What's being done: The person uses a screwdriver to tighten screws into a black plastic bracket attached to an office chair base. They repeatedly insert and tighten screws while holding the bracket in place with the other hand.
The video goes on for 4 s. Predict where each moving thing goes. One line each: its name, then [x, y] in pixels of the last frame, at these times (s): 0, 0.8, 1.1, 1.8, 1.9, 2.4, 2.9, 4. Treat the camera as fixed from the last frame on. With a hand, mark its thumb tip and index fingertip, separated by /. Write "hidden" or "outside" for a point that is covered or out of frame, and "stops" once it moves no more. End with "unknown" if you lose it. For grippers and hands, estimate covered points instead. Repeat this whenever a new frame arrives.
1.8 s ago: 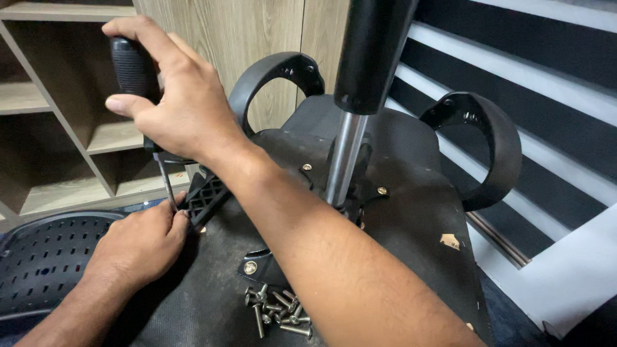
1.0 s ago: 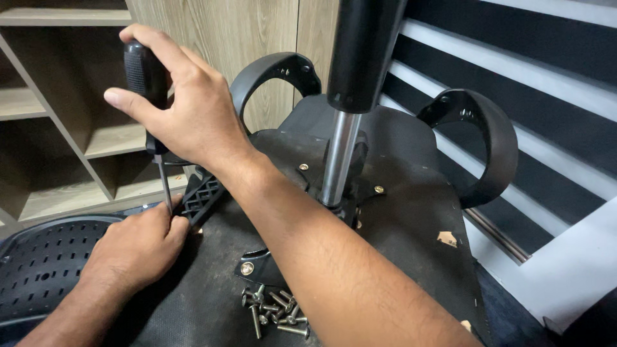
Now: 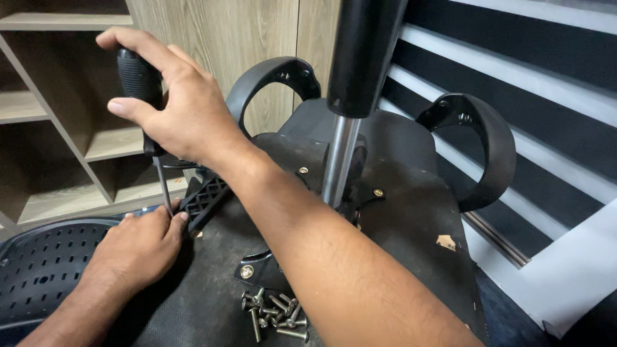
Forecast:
black-handled screwdriver: [148, 102] [154, 130] [137, 126] [147, 127] [144, 129] [141, 134] [150, 129] [155, 138]
left hand: [182, 217]/[174, 216] [178, 218]/[173, 210] [184, 219]/[172, 210] [183, 220]/[177, 190] [184, 218]/[179, 192] [185, 218]/[184, 196] [182, 217]/[183, 201] [180, 217]/[166, 229]
right hand: [114, 109]/[107, 41] [101, 85]/[114, 32] [114, 92]/[87, 25] [131, 77]/[103, 36] [127, 79]/[93, 41] [97, 51]/[102, 93] [118, 42]/[106, 68] [120, 69]/[111, 38]

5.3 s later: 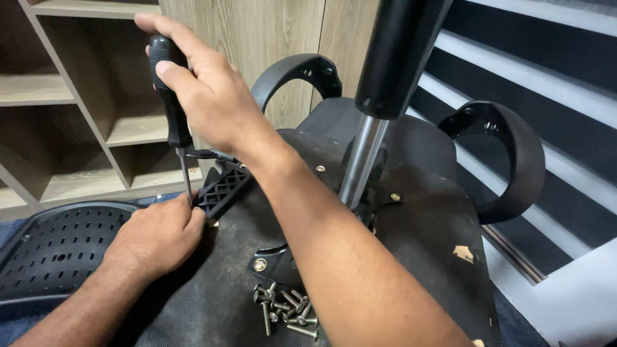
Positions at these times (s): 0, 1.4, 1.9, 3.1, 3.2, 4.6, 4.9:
left hand: [198, 211]/[188, 211] [195, 209]/[193, 195] [206, 214]/[203, 182] [204, 211]/[203, 184] [203, 211]/[204, 183] [194, 212]/[202, 184] [200, 210]/[201, 188]
right hand: [159, 63]/[143, 20] [161, 81]/[162, 23] [174, 75]/[149, 19] [156, 79]/[144, 20] [155, 81]/[146, 24] [142, 96]/[135, 24] [151, 86]/[136, 13]

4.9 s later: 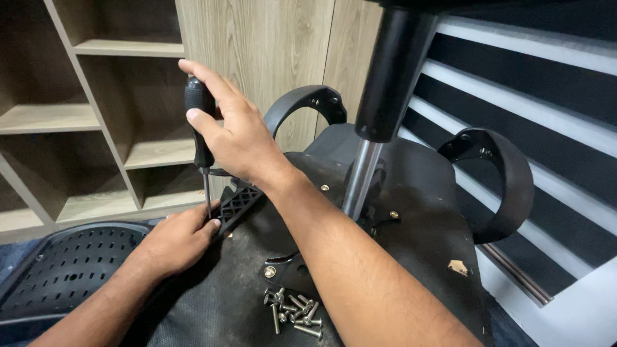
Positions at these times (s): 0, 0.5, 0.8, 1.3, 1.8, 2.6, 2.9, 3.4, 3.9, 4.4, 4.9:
left hand: [215, 223]/[216, 204] [216, 219]/[216, 205] [214, 220]/[215, 203] [210, 223]/[212, 203] [208, 223]/[211, 202] [215, 237]/[217, 207] [209, 226]/[221, 221] [213, 222]/[206, 216] [216, 219]/[201, 223] [214, 219]/[197, 231] [211, 222]/[198, 229]
right hand: [187, 115]/[181, 61] [180, 113]/[177, 63] [170, 118]/[168, 67] [192, 111]/[190, 64] [195, 107]/[190, 62] [177, 114]/[175, 64] [176, 114]/[184, 70] [186, 119]/[194, 76] [189, 120]/[196, 73] [166, 119]/[174, 75] [178, 123]/[183, 76]

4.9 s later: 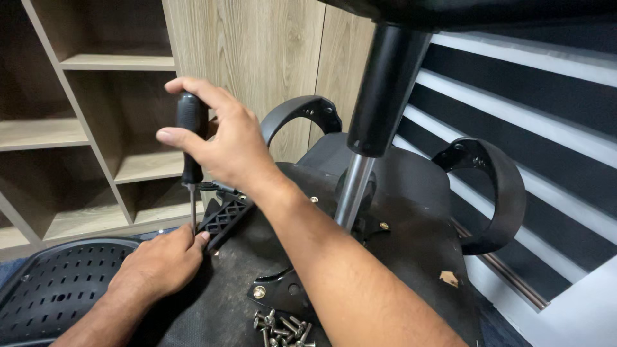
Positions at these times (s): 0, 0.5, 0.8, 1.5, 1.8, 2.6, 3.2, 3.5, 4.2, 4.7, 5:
right hand: [168, 138]/[173, 91] [176, 133]/[185, 87] [179, 122]/[181, 75] [182, 133]/[175, 81] [160, 127]/[162, 83] [180, 123]/[179, 81] [175, 131]/[179, 82] [184, 120]/[187, 78] [191, 116]/[183, 76] [173, 120]/[182, 83] [180, 127]/[190, 86]

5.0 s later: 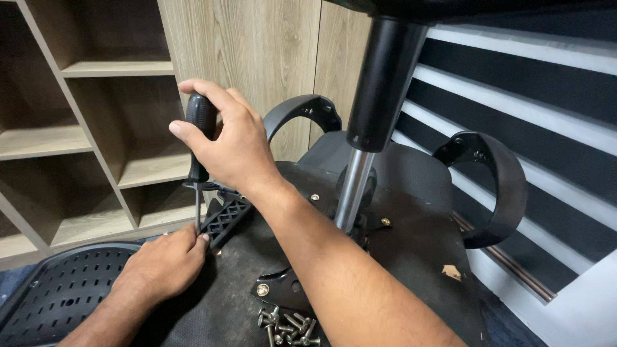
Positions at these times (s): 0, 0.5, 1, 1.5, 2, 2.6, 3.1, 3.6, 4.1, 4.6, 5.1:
left hand: [202, 238]/[193, 247] [204, 238]/[193, 243] [201, 239]/[192, 242] [203, 238]/[192, 243] [212, 235]/[190, 249] [214, 237]/[190, 246] stops
right hand: [177, 129]/[186, 88] [172, 128]/[181, 88] [188, 120]/[191, 82] [183, 122]/[175, 79] [180, 116]/[177, 80] [190, 117]/[188, 78] [179, 117]/[182, 85] [178, 117]/[187, 91] [177, 116]/[187, 86] [175, 117]/[185, 90] [169, 111]/[167, 86]

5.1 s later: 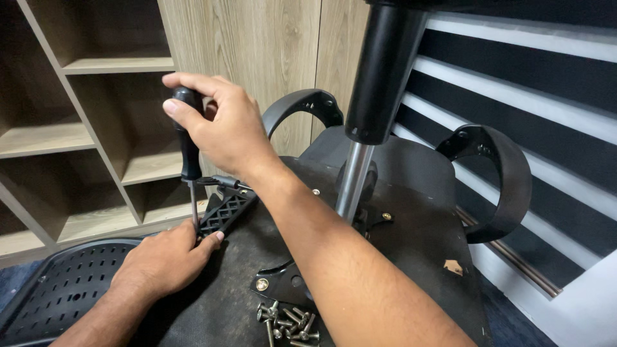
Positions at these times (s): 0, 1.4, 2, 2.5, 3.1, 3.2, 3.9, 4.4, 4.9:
right hand: [169, 106]/[168, 81] [166, 116]/[170, 81] [174, 106]/[175, 77] [182, 110]/[180, 74] [169, 112]/[163, 73] [159, 118]/[155, 81] [158, 121]/[167, 93] [159, 120]/[164, 90] [159, 132]/[170, 95]

